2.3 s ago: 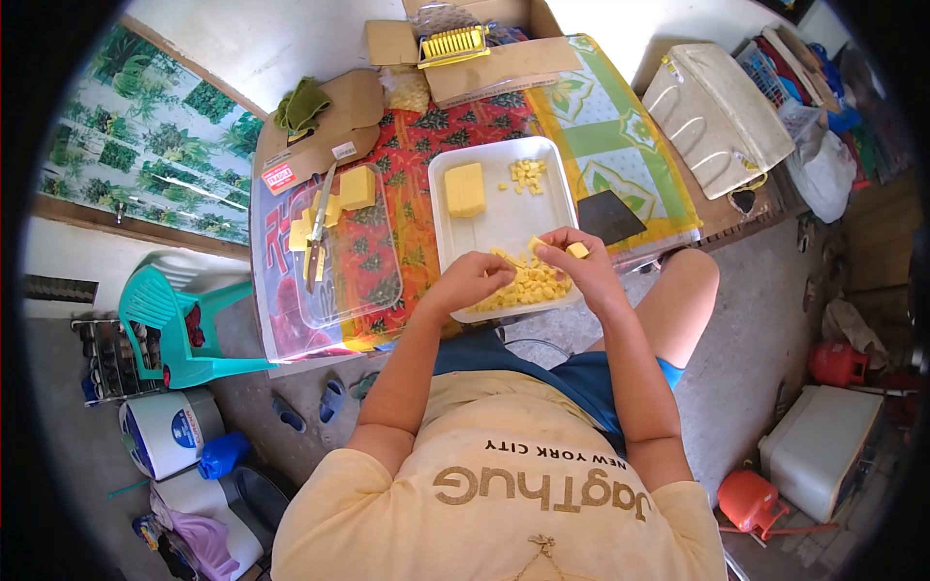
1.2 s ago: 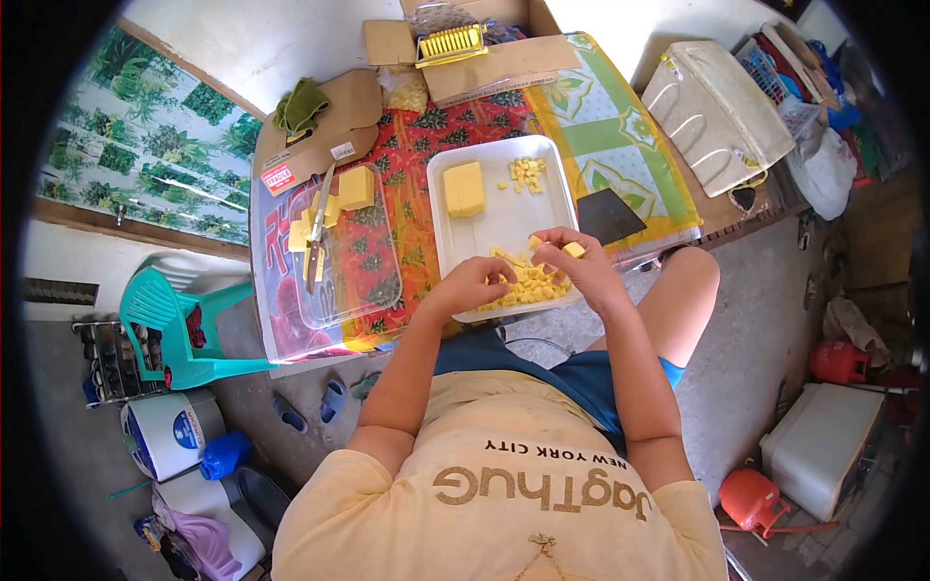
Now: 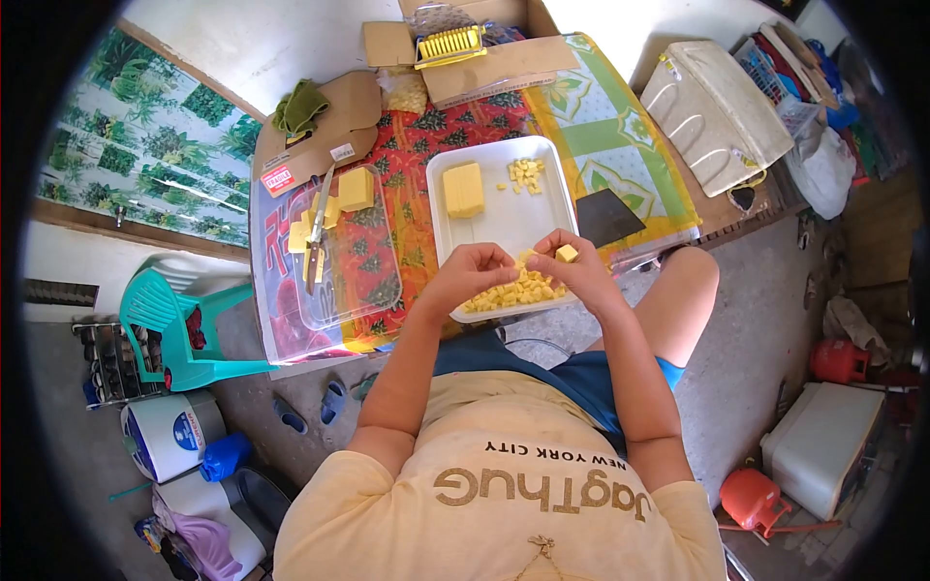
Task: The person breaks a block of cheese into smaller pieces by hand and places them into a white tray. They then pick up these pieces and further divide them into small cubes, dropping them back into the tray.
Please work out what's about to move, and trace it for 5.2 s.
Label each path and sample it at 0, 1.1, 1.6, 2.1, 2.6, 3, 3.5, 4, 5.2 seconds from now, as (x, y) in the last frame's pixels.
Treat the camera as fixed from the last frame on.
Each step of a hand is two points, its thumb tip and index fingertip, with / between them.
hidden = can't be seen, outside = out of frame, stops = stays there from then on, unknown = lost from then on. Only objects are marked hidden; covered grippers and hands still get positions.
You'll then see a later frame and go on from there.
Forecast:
yellow cheese stick: (567, 254) (573, 250) (572, 251) (569, 250) (581, 245) (580, 246) (573, 249) (586, 243) (567, 251)
left hand: (516, 268)/(514, 272) (515, 254)/(520, 255) (504, 277)/(500, 277) (525, 254)/(527, 256) (518, 282)/(517, 274) (518, 267)/(519, 265) (526, 256)/(528, 254) (523, 275)/(512, 269) (508, 251)/(514, 253)
right hand: (533, 259)/(536, 257) (540, 255)/(534, 247) (538, 258)/(537, 246) (537, 258)/(536, 248) (548, 248)/(545, 236) (547, 254)/(544, 241) (541, 255)/(537, 246) (552, 246)/(551, 233) (538, 251)/(534, 242)

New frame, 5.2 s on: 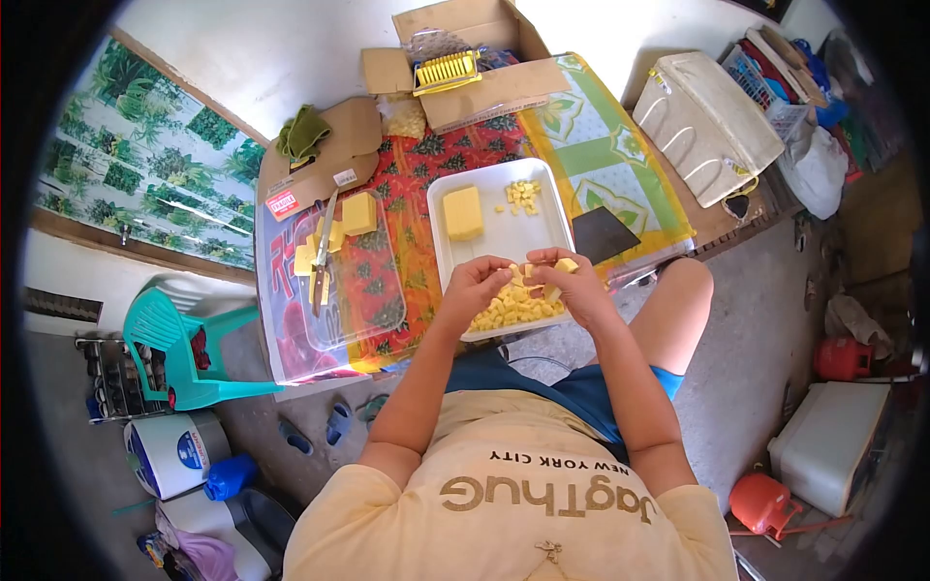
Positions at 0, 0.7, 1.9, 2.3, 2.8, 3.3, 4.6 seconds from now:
yellow cheese stick: (564, 269) (558, 266) (530, 269) (535, 277) (537, 278) (540, 264) (536, 266)
left hand: (508, 271)/(513, 273) (499, 271)/(497, 266) (527, 274)/(526, 265) (530, 278)/(532, 272) (529, 279)/(532, 271) (515, 254)/(523, 261) (533, 273)/(534, 269)

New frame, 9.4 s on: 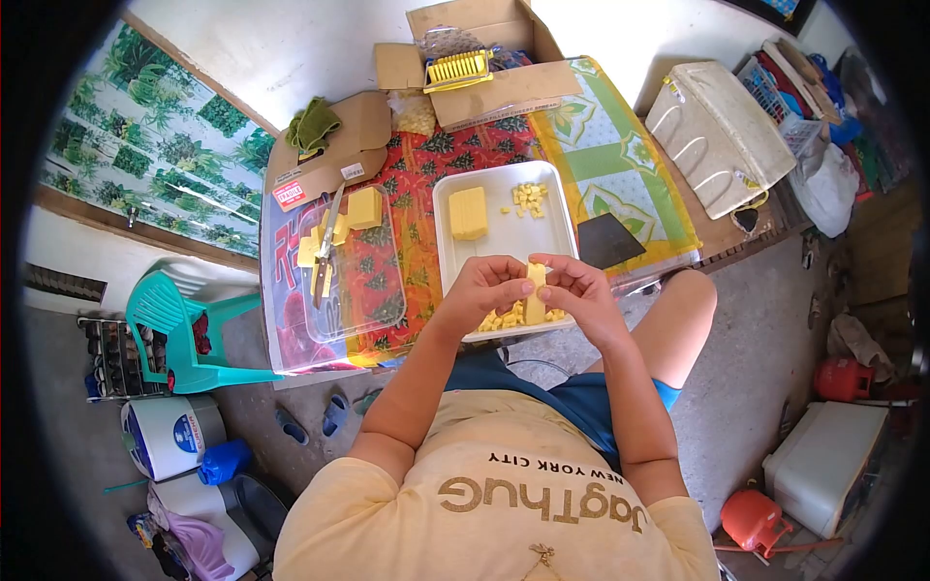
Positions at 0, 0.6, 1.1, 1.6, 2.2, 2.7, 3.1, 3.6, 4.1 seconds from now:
yellow cheese stick: (535, 286) (551, 263) (556, 271) (558, 272) (573, 289) stops
left hand: (528, 286)/(531, 286) (528, 276)/(537, 277) (537, 291)/(536, 271) (535, 287)/(539, 272) (516, 269)/(534, 256) (531, 272)/(536, 266) (534, 278)/(535, 272) (530, 277)/(533, 276) (517, 297)/(526, 286)
right hand: (542, 292)/(533, 261) (560, 270)/(555, 234) (552, 276)/(559, 248) (553, 275)/(559, 250) (569, 261)/(561, 252) (550, 273)/(552, 254) (545, 278)/(547, 259) (546, 276)/(541, 262) (551, 273)/(546, 259)

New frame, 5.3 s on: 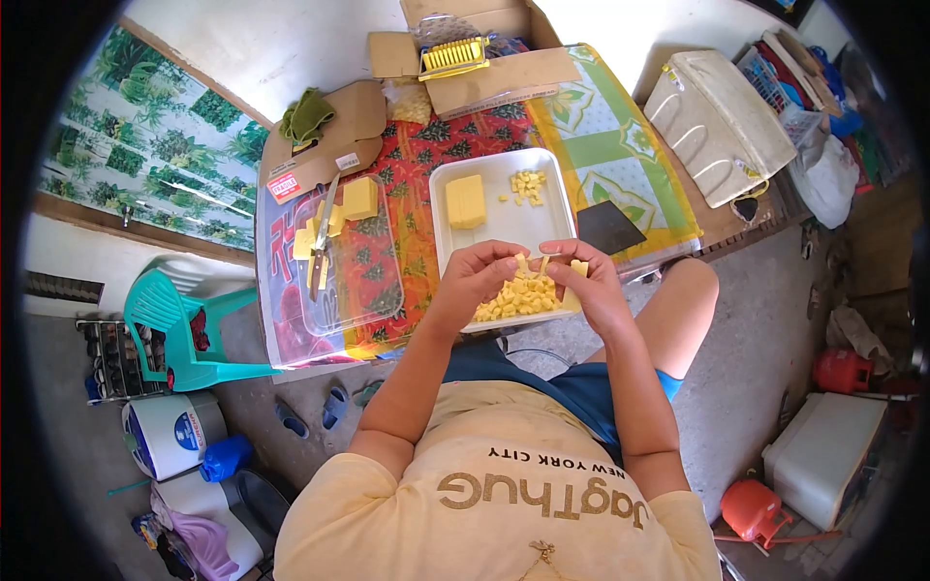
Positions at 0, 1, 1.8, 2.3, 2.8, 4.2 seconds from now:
left hand: (514, 261)/(523, 258) (469, 225)/(510, 222) (513, 248)/(517, 221) (523, 264)/(528, 256) (525, 267)/(535, 260) (530, 269)/(539, 249)
right hand: (549, 268)/(541, 250) (527, 276)/(535, 268) (535, 266)/(542, 257) (536, 271)/(540, 259) (536, 276)/(540, 262) (541, 270)/(542, 257)

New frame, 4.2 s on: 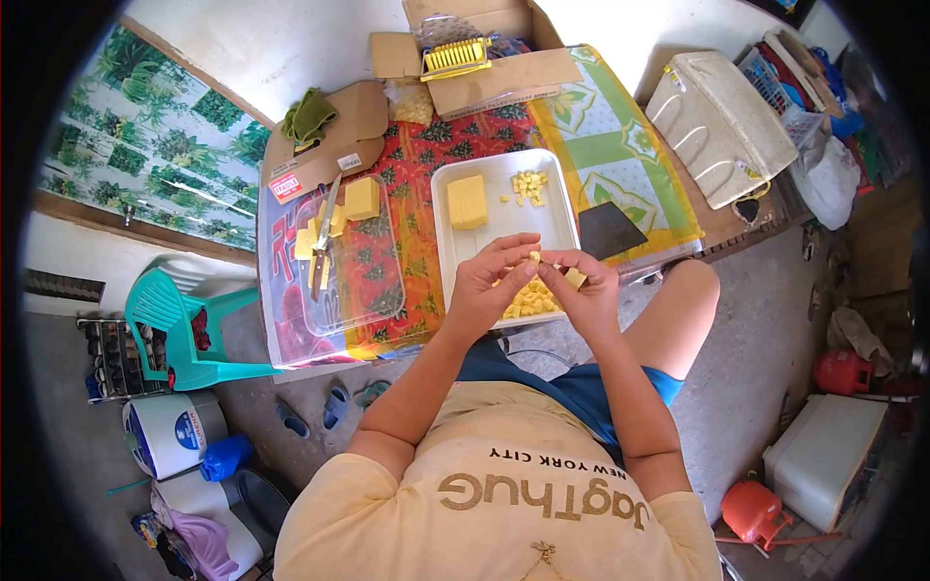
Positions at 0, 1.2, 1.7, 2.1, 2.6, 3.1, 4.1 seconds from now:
yellow cheese stick: (574, 279) (602, 268) (582, 258) (579, 259) (563, 281) (567, 283) (566, 252)
left hand: (531, 269)/(540, 250) (476, 238)/(489, 243) (477, 240)/(493, 237) (486, 248)/(497, 244) (513, 273)/(519, 265) (523, 284)/(535, 272) (491, 259)/(497, 266)
right hand: (542, 271)/(543, 258) (601, 228)/(594, 218) (584, 246)/(588, 220) (573, 252)/(579, 221) (526, 291)/(530, 259) (531, 292)/(532, 264) (558, 252)/(563, 228)

